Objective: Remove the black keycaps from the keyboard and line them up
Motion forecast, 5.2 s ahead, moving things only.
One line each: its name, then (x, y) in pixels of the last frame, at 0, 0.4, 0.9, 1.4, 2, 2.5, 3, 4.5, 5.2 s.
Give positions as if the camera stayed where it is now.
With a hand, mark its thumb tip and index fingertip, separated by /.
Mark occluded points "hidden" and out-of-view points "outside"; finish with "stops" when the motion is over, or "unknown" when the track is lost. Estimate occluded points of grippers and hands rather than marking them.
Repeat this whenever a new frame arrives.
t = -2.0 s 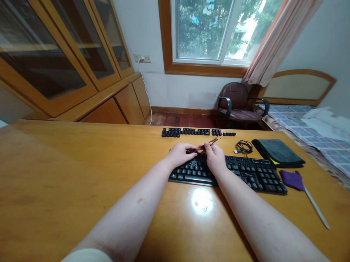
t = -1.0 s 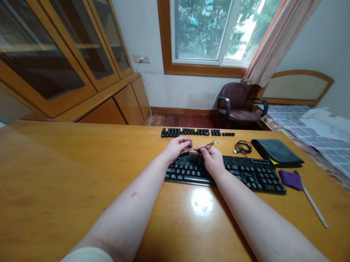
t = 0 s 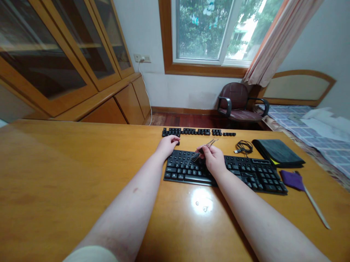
black keycap: (178, 143) (179, 142) (180, 141) (182, 139) (181, 138) stops
left hand: (177, 142)/(180, 140) (177, 141)/(177, 144) (177, 145)/(178, 143) (181, 146)/(183, 143) (180, 144)/(181, 142) (181, 145)/(181, 140) (185, 145)/(183, 144) stops

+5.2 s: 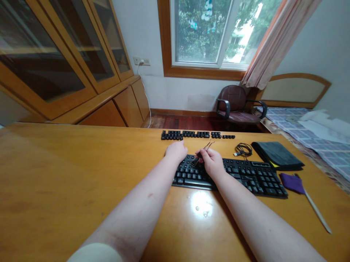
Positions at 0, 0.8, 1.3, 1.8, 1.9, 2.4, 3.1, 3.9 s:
wire keycap puller: (202, 152) (202, 152) (202, 152) (208, 149) (207, 149) (194, 153) (191, 155) (186, 166)
black keyboard: (225, 175) (225, 175) (225, 175) (224, 175) (222, 175) (207, 174) (212, 180) (210, 179)
left hand: (184, 147)/(184, 142) (184, 148)/(182, 145) (185, 147)/(185, 143) (197, 159)/(198, 159) (194, 160)/(196, 159) (177, 159)/(180, 156) (181, 160)/(186, 159) (184, 174)/(188, 171)
right hand: (201, 150)/(196, 154) (200, 150)/(196, 155) (201, 150)/(196, 154) (210, 146)/(203, 149) (209, 144)/(202, 147) (194, 154)/(191, 156) (191, 156)/(191, 162) (185, 170)/(185, 173)

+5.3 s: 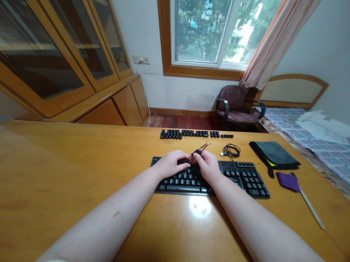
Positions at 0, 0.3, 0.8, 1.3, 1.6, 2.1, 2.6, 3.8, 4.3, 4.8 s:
wire keycap puller: (197, 152) (197, 152) (198, 152) (199, 150) (200, 149) (203, 148) (211, 144) (192, 137) stops
black keycap: (186, 160) (185, 156) (184, 157) (181, 145) (183, 145) (183, 145) (183, 145) (186, 141) (185, 138) (185, 138)
left hand: (189, 165)/(191, 161) (187, 160)/(190, 154) (185, 154)/(188, 153) (179, 148)/(183, 145) (183, 145)/(186, 142) (198, 156)/(199, 155) (256, 256)/(241, 245) (202, 191)/(197, 169) stops
right hand: (194, 154)/(191, 159) (194, 153)/(189, 155) (195, 154)/(189, 155) (196, 151)/(191, 153) (196, 150)/(191, 151) (200, 148)/(196, 148) (207, 145)/(203, 143) (188, 142)/(187, 140) (186, 139)/(186, 137) (185, 139)/(185, 137)

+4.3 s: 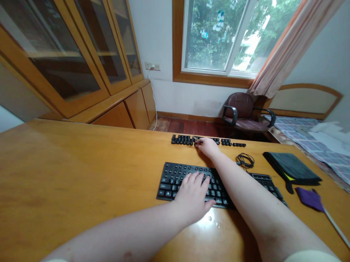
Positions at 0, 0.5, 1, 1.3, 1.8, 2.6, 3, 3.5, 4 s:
wire keycap puller: (201, 142) (201, 142) (201, 142) (206, 136) (216, 158) (249, 156) (253, 157) (264, 157) hidden
coiled black USB cable: (245, 161) (245, 161) (245, 161) (245, 161) (245, 161) (247, 164) (249, 165) (252, 167) hidden
right hand: (197, 146)/(197, 144) (196, 145)/(195, 143) (196, 145)/(195, 143) (202, 138)/(202, 135) (214, 161)/(208, 162) (245, 161)/(243, 159) (249, 161)/(249, 162) (255, 161)/(251, 159) unknown

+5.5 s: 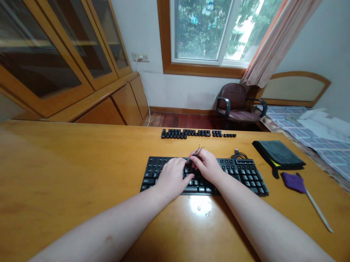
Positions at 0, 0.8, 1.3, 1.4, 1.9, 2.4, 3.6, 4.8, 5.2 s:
wire keycap puller: (193, 156) (194, 156) (191, 163) (192, 164) (201, 154) (203, 150) (201, 141) (195, 135) (195, 134)
black keycap: hidden hidden hidden hidden (189, 164) (191, 164) (195, 142) (190, 138) (190, 137)
left hand: (192, 175)/(189, 164) (189, 171)/(189, 167) (188, 171)/(189, 164) (187, 171)/(189, 163) (189, 169)/(190, 162) (190, 171)/(191, 162) (190, 170)/(186, 156) (189, 169)/(189, 159) (189, 169)/(189, 159)
right hand: (191, 158)/(190, 160) (189, 158)/(190, 163) (188, 164)/(188, 165) (187, 166)/(187, 166) (196, 155)/(193, 160) (200, 149)/(197, 154) (195, 144)/(195, 142) (193, 139)/(192, 138) (192, 138)/(191, 137)

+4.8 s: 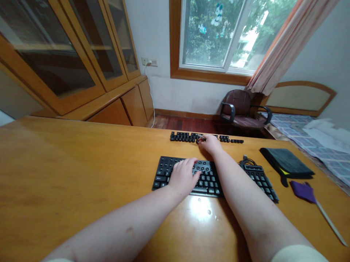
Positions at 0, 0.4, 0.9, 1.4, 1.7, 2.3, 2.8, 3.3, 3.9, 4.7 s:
wire keycap puller: (203, 139) (203, 138) (203, 138) (217, 146) (210, 156) (203, 164) (205, 167) (206, 165) (213, 158) (211, 162)
left hand: (199, 172)/(198, 162) (199, 172)/(198, 162) (199, 172)/(198, 162) (201, 174)/(200, 164) (201, 177)/(200, 166) (201, 178)/(199, 172) (201, 176)/(202, 172) (201, 175)/(203, 171) (202, 174)/(202, 166) (200, 171)/(203, 166)
right hand: (201, 142)/(200, 141) (199, 141)/(199, 140) (199, 142)/(198, 140) (218, 141)/(211, 146) (210, 156)/(205, 159) (202, 165)/(201, 169) (202, 171)/(204, 172) (203, 169)/(204, 169) (209, 161)/(207, 165) (207, 165)/(203, 167)

